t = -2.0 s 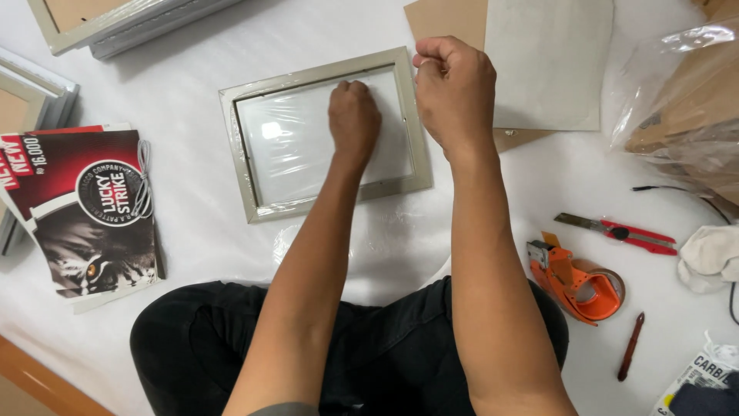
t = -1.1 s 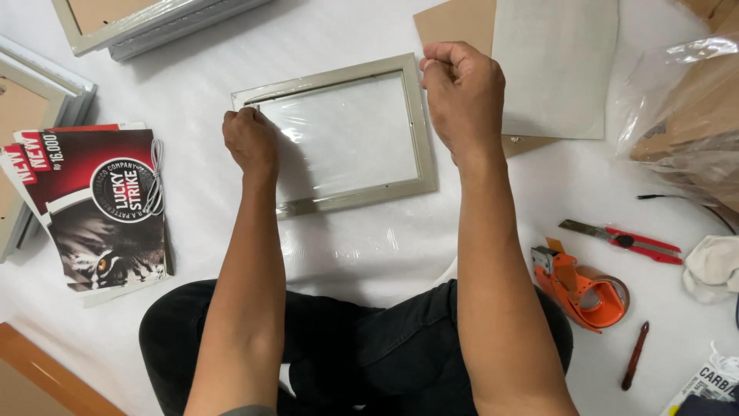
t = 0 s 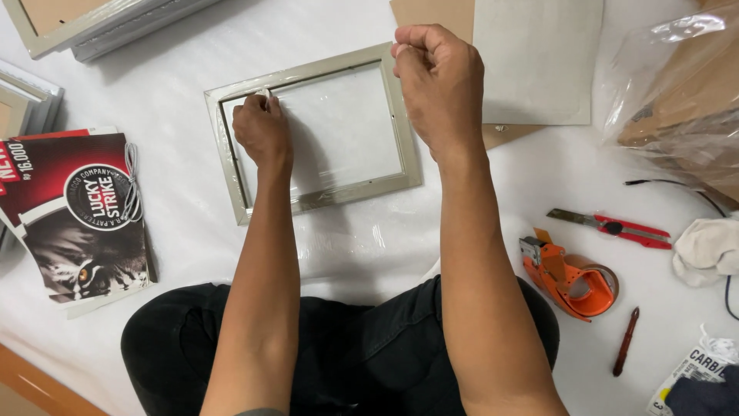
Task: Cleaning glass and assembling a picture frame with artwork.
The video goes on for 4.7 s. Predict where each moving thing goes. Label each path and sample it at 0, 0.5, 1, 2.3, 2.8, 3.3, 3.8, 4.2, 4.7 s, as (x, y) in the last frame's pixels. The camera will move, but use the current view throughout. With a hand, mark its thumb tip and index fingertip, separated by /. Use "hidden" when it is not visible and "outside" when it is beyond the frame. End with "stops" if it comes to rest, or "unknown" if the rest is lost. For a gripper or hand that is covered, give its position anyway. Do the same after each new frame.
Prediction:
gray picture frame with glass: (314, 133) (314, 133) (314, 133) (314, 133) (314, 133) (314, 133) (314, 133) (335, 113) (355, 108)
small folded white tissue: (263, 95) (335, 76) hidden (252, 152) (304, 138) (318, 136) (341, 120) (364, 106) (410, 99)
left hand: (271, 100)/(265, 104) (335, 83)/(338, 84) (380, 87)/(382, 95) (253, 152)/(258, 161) (291, 136)/(303, 135) (304, 141)/(315, 141) (266, 154)/(243, 132) (298, 165)/(263, 145) (227, 134)/(231, 149)
right hand: (406, 54)/(395, 40) (405, 58)/(390, 45) (407, 51)/(394, 40) (373, 79)/(362, 72) (310, 144)/(316, 140) (319, 146)/(328, 144) (339, 123)/(348, 118) (363, 110)/(374, 104) (418, 106)/(416, 101)

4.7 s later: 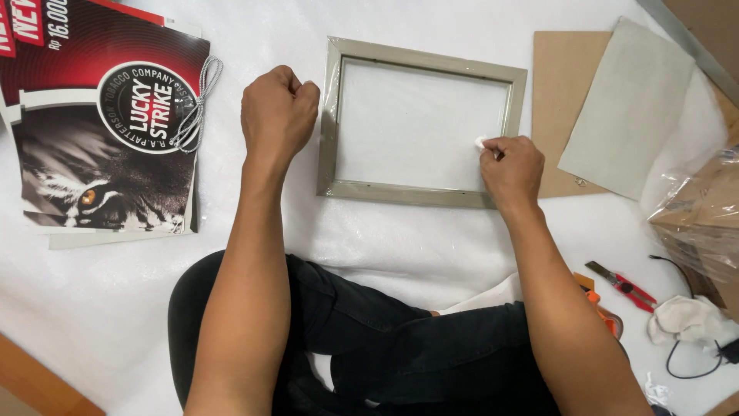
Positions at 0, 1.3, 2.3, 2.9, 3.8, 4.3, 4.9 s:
gray picture frame with glass: (420, 125) (434, 118) stops
small folded white tissue: (482, 143) (501, 76) (390, 160) (434, 141) hidden hidden hidden
left hand: (301, 91)/(302, 111) (348, 124)/(338, 84) (347, 131)/(337, 91) (343, 125)/(337, 85) (352, 123)/(340, 87) (347, 112)/(341, 93) (364, 122)/(339, 86)
right hand: (489, 153)/(485, 147) (499, 89)/(499, 86) (397, 171)/(392, 168) (432, 155)/(431, 158) (501, 129)/(501, 127) (376, 127)/(373, 128) (451, 123)/(449, 123)

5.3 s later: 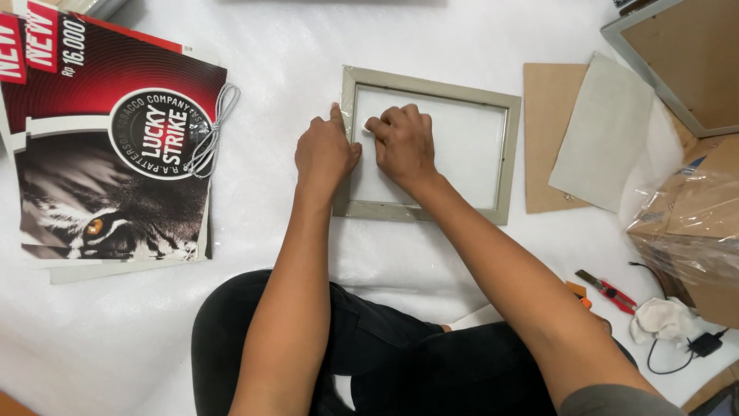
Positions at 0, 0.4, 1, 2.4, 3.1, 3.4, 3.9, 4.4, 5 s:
gray picture frame with glass: (427, 147) (424, 146) (422, 146) (424, 143) (420, 140) (422, 146) (421, 144) (438, 149) (478, 200)
small folded white tissue: (368, 128) (371, 177) hidden (352, 100) (418, 135) (444, 149) (484, 171) (530, 222) (536, 216)
left hand: (355, 149)/(333, 113) (352, 148)/(332, 113) (350, 146)/(331, 110) (347, 145)/(327, 107) (352, 137)/(327, 103) (349, 130)/(328, 106) (350, 136)/(326, 102) (364, 152)/(326, 107) (390, 236)/(371, 194)
right hand: (377, 128)/(369, 129) (379, 176)/(373, 177) (379, 173)/(373, 173) (348, 114)/(347, 111) (455, 142)/(454, 142) (346, 151)/(349, 153) (485, 179)/(485, 177) (532, 229)/(526, 223) (535, 219)/(526, 212)

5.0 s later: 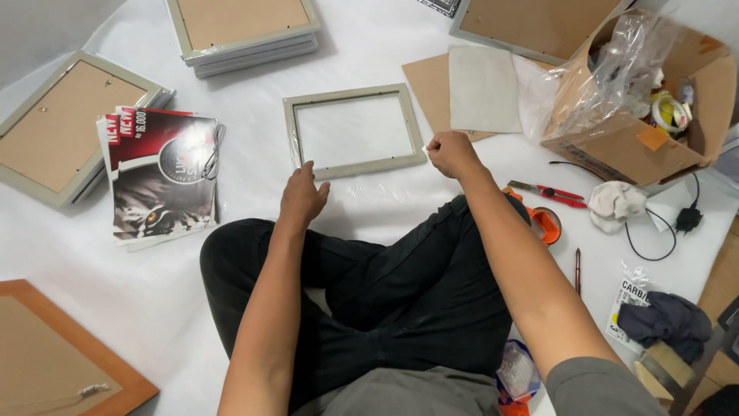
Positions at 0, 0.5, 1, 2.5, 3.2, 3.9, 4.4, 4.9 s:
small folded white tissue: (426, 149) (412, 155) (403, 156) hidden hidden (460, 145) stops
Lucky Strike tiger poster: (165, 173) (165, 173) (165, 173) (167, 177) (138, 148) (354, 114) (367, 144) (366, 150)
left hand: (327, 185)/(310, 166) (346, 218)/(335, 211) (366, 212)/(351, 191) (118, 226)/(121, 235) (53, 187)/(78, 193) (298, 108)/(291, 109) (316, 148)/(313, 143) (317, 149)/(301, 154)
right hand: (434, 155)/(429, 155) (418, 162)/(412, 160) (409, 153)/(402, 151) (431, 180)/(429, 188) (454, 181)/(458, 182) (401, 118)/(401, 116) (422, 157)/(424, 153) (415, 152)/(432, 152)

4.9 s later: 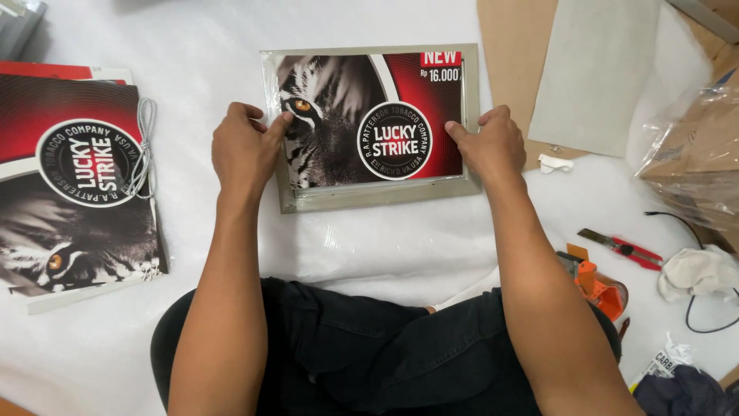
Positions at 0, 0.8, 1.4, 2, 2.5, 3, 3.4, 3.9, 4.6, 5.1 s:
clear plastic film: (375, 239) (375, 239) (375, 239) (375, 239) (375, 239) (362, 243) (352, 244) (389, 142) (361, 125) (360, 126)
left hand: (287, 118)/(258, 120) (290, 145)/(258, 130) (325, 146)/(298, 102) (324, 152)/(298, 102) (327, 154)/(300, 103) (408, 261)/(399, 259) (397, 255)/(392, 259) (355, 123)/(353, 119) (373, 193)/(347, 143) (359, 162)/(327, 113)
right hand: (453, 129)/(480, 127) (420, 145)/(442, 100) (421, 144)/(442, 99) (420, 148)/(443, 101) (420, 148)/(444, 101) (439, 112)/(470, 77) (443, 102)/(466, 77) (432, 106)/(436, 94) (410, 146)/(412, 125) (411, 145)/(419, 113)

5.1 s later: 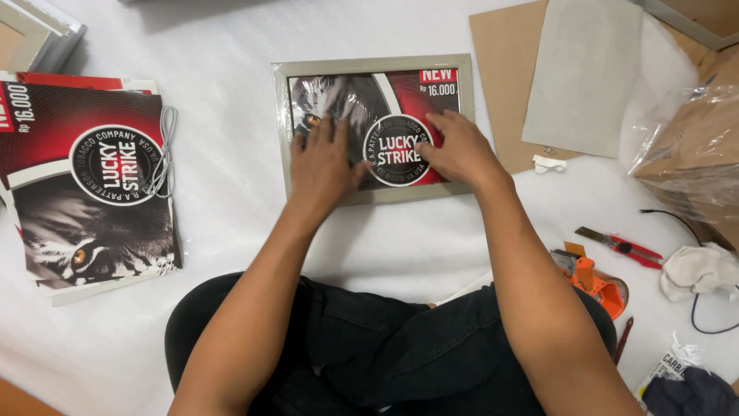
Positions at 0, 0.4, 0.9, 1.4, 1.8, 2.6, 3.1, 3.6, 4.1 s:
gray picture frame with glass: (374, 131) (378, 131) (381, 153) (384, 156) (384, 154) (370, 105) (384, 32) (353, 123) (341, 133)
Lucky Strike tiger poster: (374, 131) (377, 133) (381, 154) (383, 155) (382, 154) (388, 97) (392, 44) (350, 122) (338, 132)
clear plastic film: (372, 131) (378, 133) (381, 154) (383, 156) (383, 154) (390, 98) (369, 111) (352, 122) (340, 133)
left hand: (371, 165)/(341, 118) (315, 138)/(282, 136) (320, 164)/(284, 156) (401, 230)/(390, 155) (397, 217)/(407, 172) (372, 131)/(373, 117) (374, 53)/(363, 25) (354, 188)/(371, 131) (385, 183)/(359, 120)
right hand: (421, 149)/(430, 119) (448, 141)/(479, 122) (442, 149)/(484, 137) (448, 147)/(489, 137) (448, 145)/(485, 136) (524, 48)/(554, 37) (557, 50)/(571, 41) (539, 51)/(548, 44) (476, 59)/(488, 49)

